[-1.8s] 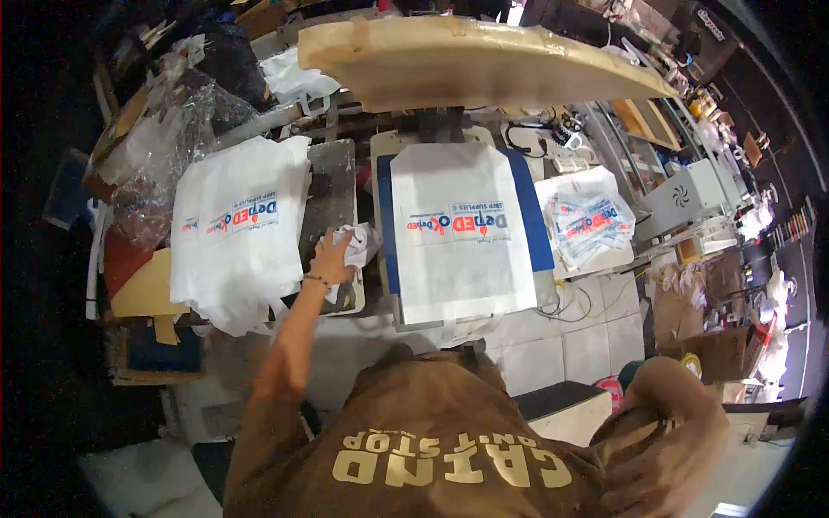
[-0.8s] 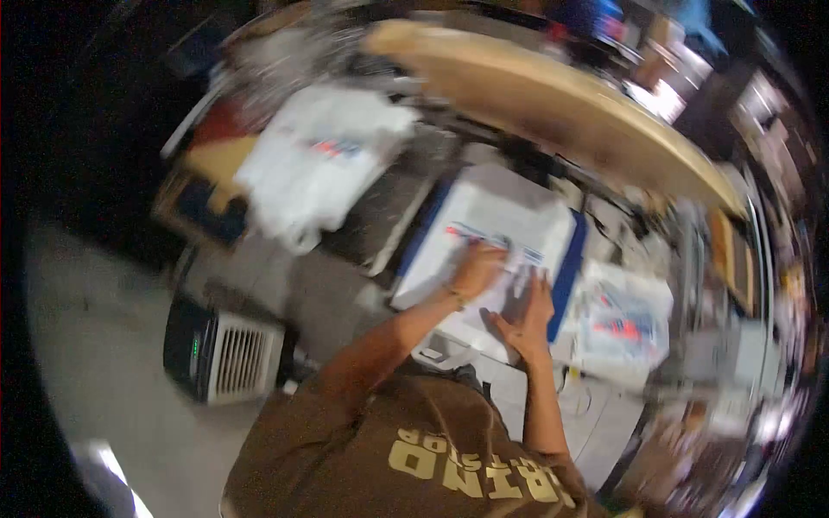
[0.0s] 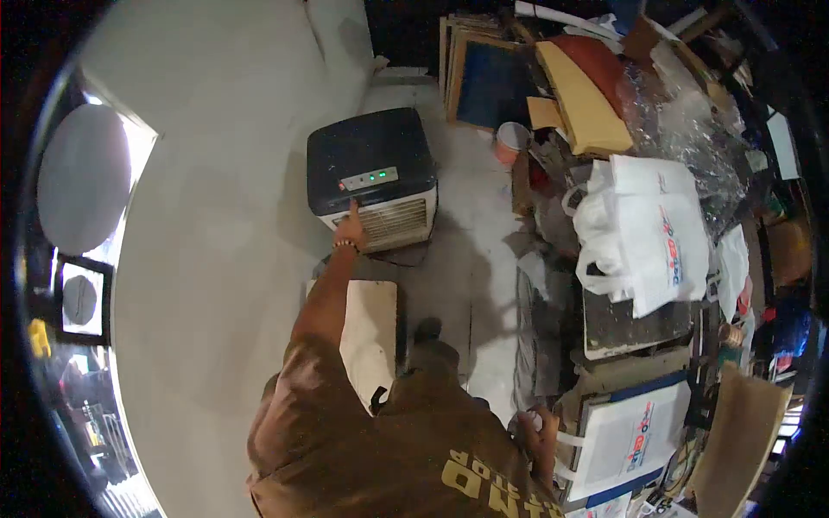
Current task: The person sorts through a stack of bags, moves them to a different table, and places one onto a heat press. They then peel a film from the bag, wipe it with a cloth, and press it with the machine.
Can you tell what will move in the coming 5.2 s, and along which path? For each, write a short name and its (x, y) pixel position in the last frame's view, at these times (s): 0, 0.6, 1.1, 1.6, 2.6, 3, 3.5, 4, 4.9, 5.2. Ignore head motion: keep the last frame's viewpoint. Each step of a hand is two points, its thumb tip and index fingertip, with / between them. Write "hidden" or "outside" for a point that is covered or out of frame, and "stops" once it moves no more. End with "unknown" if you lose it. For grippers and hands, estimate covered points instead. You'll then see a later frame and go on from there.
crumpled white cloth: (534, 421) (517, 369) (508, 369) (508, 371) (515, 390) (511, 395) (508, 406) (533, 397) (515, 396) (523, 402)
black and white air cooler: (373, 179) (373, 179) (373, 179) (373, 179) (373, 179) (373, 179) (373, 179) (373, 179) (390, 180) (401, 190)
left hand: (361, 224)/(351, 195) (355, 211)/(340, 180) (359, 210)/(350, 182) (382, 224)/(369, 193) (374, 220)/(378, 220) (379, 225)/(380, 223) (380, 228)/(381, 231) (451, 282)/(453, 281) (424, 197)/(439, 186) (456, 223)/(468, 197)
right hand: (526, 410)/(532, 410) (499, 362)/(511, 363) (497, 360)/(508, 367) (497, 362)/(507, 368) (503, 380)/(510, 385) (501, 385)/(509, 392) (500, 399)/(509, 402) (544, 381)/(544, 390) (520, 377)/(522, 381) (537, 383)/(533, 384)

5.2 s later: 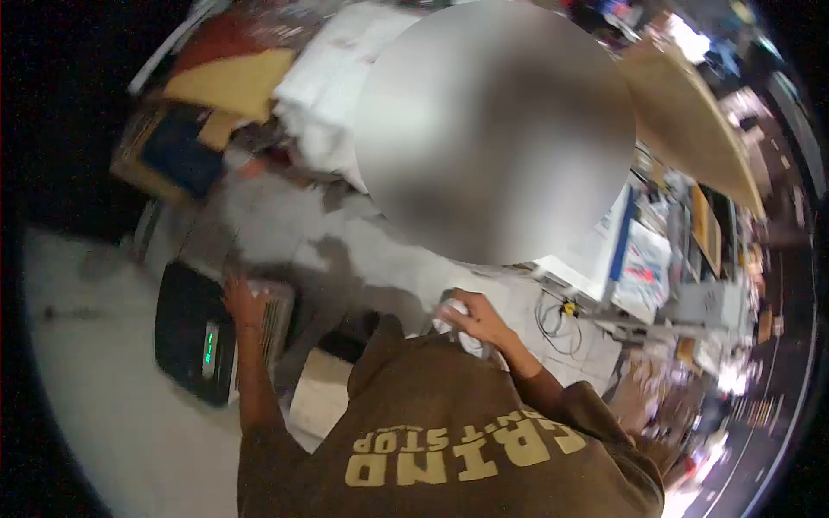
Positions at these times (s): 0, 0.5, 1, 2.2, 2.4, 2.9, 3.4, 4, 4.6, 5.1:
crumpled white cloth: (457, 324) (555, 249) (578, 205) (581, 204) (593, 225) (605, 270) (605, 270) (604, 271) (608, 269) (600, 282)
black and white air cooler: (218, 337) (275, 319) stops
left hand: (266, 289)/(247, 266) (543, 240)/(564, 213) (585, 194)/(592, 189) (588, 191)/(594, 188) (591, 228)/(594, 219) (554, 172)/(556, 163) (573, 213)/(576, 214) (575, 242)/(577, 243) (581, 238)/(584, 235) (607, 240)/(611, 231)
right hand: (445, 304)/(446, 303) (575, 252)/(563, 238) (602, 260)/(619, 246) (601, 261)/(619, 247) (604, 252)/(630, 229) (604, 274)/(610, 265) (605, 273)/(611, 264) (603, 273)/(609, 264) (605, 268)/(614, 264) (601, 270)/(608, 276)

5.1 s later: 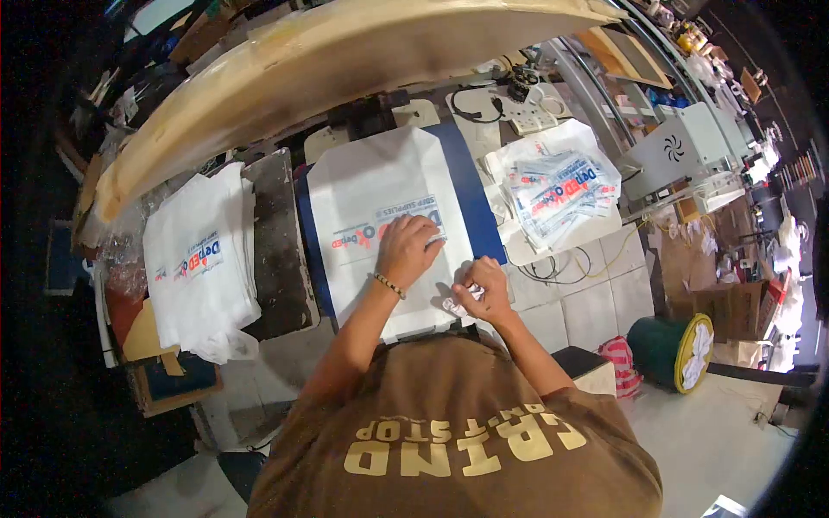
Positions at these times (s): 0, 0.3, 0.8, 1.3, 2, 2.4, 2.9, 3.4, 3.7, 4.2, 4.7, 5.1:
crumpled white cloth: (461, 300) (457, 297) (454, 296) (455, 295) (454, 292) (472, 304) (497, 339) (563, 425) (562, 419) (536, 401) (559, 354) (450, 314)
white printed tote bag: (389, 229) (389, 229) (389, 229) (389, 229) (389, 232) (391, 234) (467, 251) (632, 418) (606, 429) (579, 414) (592, 407) (592, 407)
clear transfer film: (396, 225) (392, 227) (406, 228) (381, 217) (302, 189) (277, 258) stops
left hand: (441, 243)/(437, 230) (442, 241)/(436, 235) (418, 212)/(413, 213) (401, 190)/(398, 190) (270, 174)/(268, 167) (247, 240)/(239, 230) (371, 256)/(367, 236) (455, 321)/(460, 309) (466, 332)/(471, 318) (457, 354)/(459, 334) (435, 339)/(434, 322) (247, 282)/(224, 275)
right hand: (455, 286)/(470, 283) (453, 280)/(458, 266) (448, 282)/(452, 264) (449, 281)/(452, 264) (470, 278)/(467, 269) (469, 293)/(490, 278) (513, 320)/(526, 312) (581, 430)/(585, 422) (570, 422)/(576, 414) (538, 397)/(530, 396) (571, 328)/(556, 332) (458, 299)/(454, 287)

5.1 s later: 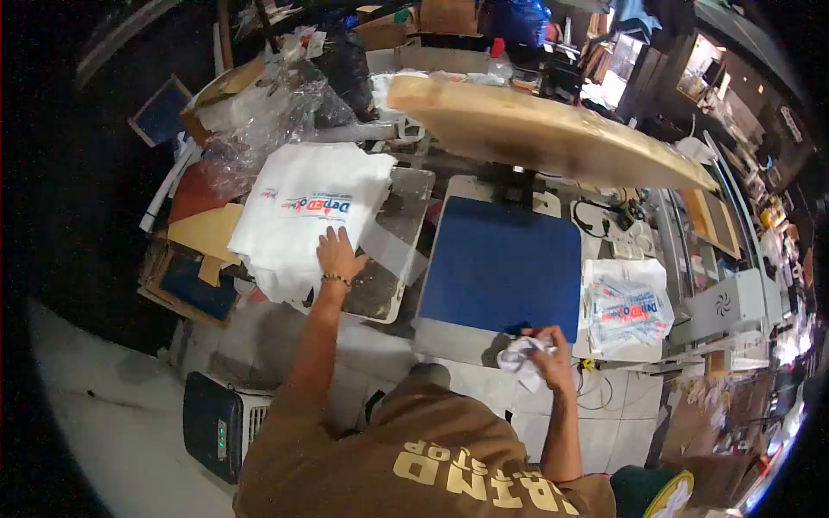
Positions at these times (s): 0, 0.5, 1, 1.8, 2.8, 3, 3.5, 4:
crumpled white cloth: (523, 360) (469, 347) (494, 377) (524, 412) (537, 429) (603, 449) (524, 386) (482, 325)
white printed tote bag: (311, 214) (334, 211) (510, 299) (513, 289) (500, 335) stops
heat press upper platen with handle: (544, 133) (544, 133) (544, 133) (544, 133) (570, 272) (626, 322) (540, 295) (531, 286)
left hand: (363, 250)/(348, 232) (376, 233)/(376, 227) (480, 296)/(468, 278) (475, 265)/(469, 240) outside (569, 421)/(548, 393) (515, 392)/(514, 375) (472, 320)/(481, 291)
right hand: (535, 351)/(538, 340) (469, 296)/(459, 312) (559, 316)/(550, 315) (528, 367)/(515, 369) (532, 393)/(529, 394) (585, 433)/(585, 423) (506, 374)/(515, 361) (553, 335)/(535, 302)

